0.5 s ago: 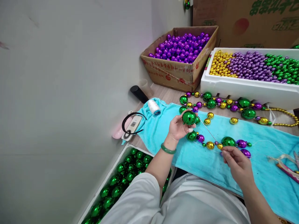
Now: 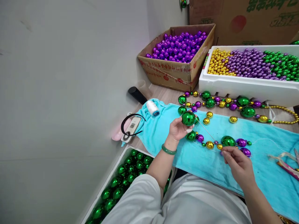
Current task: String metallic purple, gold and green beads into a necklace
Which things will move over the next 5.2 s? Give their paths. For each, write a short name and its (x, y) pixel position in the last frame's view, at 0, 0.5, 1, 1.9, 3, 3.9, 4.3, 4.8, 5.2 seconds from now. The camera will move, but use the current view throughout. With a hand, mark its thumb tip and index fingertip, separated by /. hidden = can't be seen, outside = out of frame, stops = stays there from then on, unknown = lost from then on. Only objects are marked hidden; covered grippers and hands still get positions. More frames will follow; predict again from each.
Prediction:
long beading needle: (209, 133) (208, 134) (209, 138) hidden (263, 148) (288, 148) (298, 148) (274, 138) (256, 130)
small gold bead: (220, 147) (219, 147) (217, 147) (235, 154) (244, 172) (200, 145) stops
large green bead: (188, 119) (188, 118) (194, 124) (227, 144) (255, 172) (211, 149) (211, 151) stops
partly strung bead strand: (204, 143) (204, 143) (204, 143) (204, 143) (204, 143) (200, 137) (192, 132) (196, 132) (196, 132)
left hand: (182, 118)/(192, 114) (182, 115)/(188, 116) (189, 123)/(196, 116) (226, 138)/(238, 136) (276, 146)/(284, 145) (199, 155)/(199, 146) (186, 143)/(194, 133) (204, 106)/(204, 104) unknown
right hand: (223, 152)/(221, 151) (223, 154)/(221, 152) (222, 153)/(220, 152) (235, 156)/(235, 156) (267, 163)/(264, 163) unknown

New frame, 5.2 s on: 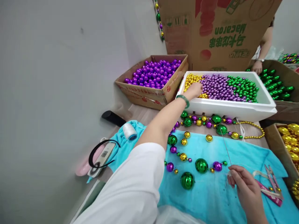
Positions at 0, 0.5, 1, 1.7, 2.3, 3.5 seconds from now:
long beading needle: (228, 152) (231, 145) (228, 143) (206, 151) (202, 155) (210, 161)
small light purple bead: hidden hidden hidden (193, 131) (187, 137) (202, 158)
right hand: (232, 173)/(230, 168) (236, 168)/(234, 164) (235, 165)/(233, 162) (217, 176)/(214, 171) (215, 179)/(212, 174) (216, 172)/(212, 169)

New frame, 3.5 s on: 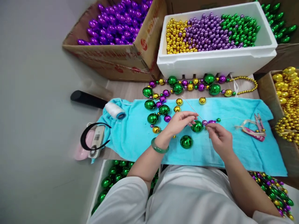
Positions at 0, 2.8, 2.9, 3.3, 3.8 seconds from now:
long beading needle: (202, 121) hidden (213, 130) (218, 111) (198, 122)
small light purple bead: hidden hidden hidden (203, 75) (181, 101)
left hand: (196, 118)/(199, 117) (207, 42)/(209, 40) (209, 39)/(210, 37) (202, 68)/(205, 71) (179, 98)/(182, 96)

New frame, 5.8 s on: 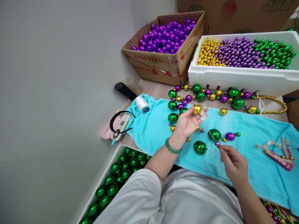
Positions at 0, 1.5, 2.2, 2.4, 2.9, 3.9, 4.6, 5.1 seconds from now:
long beading needle: (210, 133) (216, 134) (227, 124) (232, 121) (242, 116) (251, 114) (223, 120) (208, 124)
small light purple bead: (217, 144) (222, 143) (232, 141) (239, 140) (245, 135) (256, 134) (233, 139) (221, 143)
medium gold bead: (198, 110) (205, 118) (229, 133) (236, 132) (243, 126) (254, 126) (228, 130) (215, 135)
small green bead: hidden hidden hidden hidden hidden hidden (213, 104) (199, 107)
left hand: (194, 107)/(198, 107) (208, 120)/(203, 113) (206, 128)/(209, 121) (185, 110)/(187, 107) (207, 85)/(210, 83) (278, 58)/(279, 56) (217, 102)/(223, 99) (199, 109)/(201, 104)
right hand: (220, 151)/(218, 149) (224, 150)/(222, 148) (232, 146)/(231, 144) (239, 147)/(238, 145) (246, 141)/(244, 139) (261, 138)/(256, 135) (235, 147)/(233, 143) (223, 150)/(221, 147)

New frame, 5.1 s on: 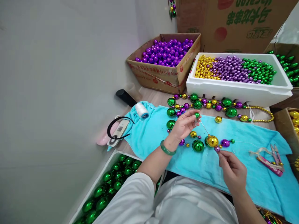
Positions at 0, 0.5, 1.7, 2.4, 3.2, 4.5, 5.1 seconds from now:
long beading needle: (206, 131) (213, 127) (220, 132) (211, 130) (213, 131) (229, 130) (232, 125)
medium gold bead: (212, 141) (221, 144) (221, 155) stops
small green bead: (197, 115) (218, 136) (227, 156) stops
medium purple bead: hidden (178, 114) hidden (199, 108) (201, 109) (229, 107) (236, 136)
left hand: (197, 117)/(199, 112) (218, 140)/(218, 133) (189, 111)/(187, 109) (195, 104)/(202, 107) (196, 104)/(204, 108) (236, 112)/(232, 106) unknown
right hand: (219, 156)/(217, 153) (221, 153)/(221, 154) (226, 150)/(225, 148) (223, 150)/(222, 149) (224, 150)/(223, 148) (234, 142)/(231, 142) (238, 142)/(236, 142)

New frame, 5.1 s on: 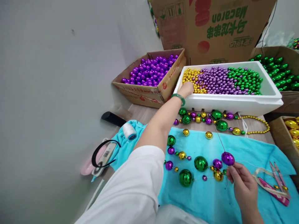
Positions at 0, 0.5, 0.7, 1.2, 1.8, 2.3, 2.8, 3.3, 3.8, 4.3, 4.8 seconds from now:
long beading needle: (222, 144) (221, 147) (218, 150) (205, 150) (204, 150) (216, 149) (213, 150) (213, 150) (197, 154) (199, 155) hidden
medium purple bead: (228, 159) (228, 162) (225, 165) (215, 169) (214, 169) (224, 171) (221, 171) (221, 169) (209, 174) (210, 171) (211, 168)
small gold bead: hidden hidden hidden (192, 131) (189, 134) (220, 161) (217, 160) (217, 159) (203, 164) (204, 161) (207, 158)
large green bead: (171, 141) (171, 141) (171, 141) (171, 141) (171, 141) (176, 144) (182, 148) (197, 155) (181, 136) (183, 135) (197, 150)
right hand: (230, 168)/(229, 166) (229, 171)/(228, 169) (228, 175)/(226, 173) (219, 181)/(218, 179) (219, 180)/(218, 179) (225, 181)/(226, 178) (222, 181)/(224, 179) (224, 181)/(224, 179) (214, 184)/(213, 184) (215, 182)/(214, 183) (215, 179)/(214, 178)

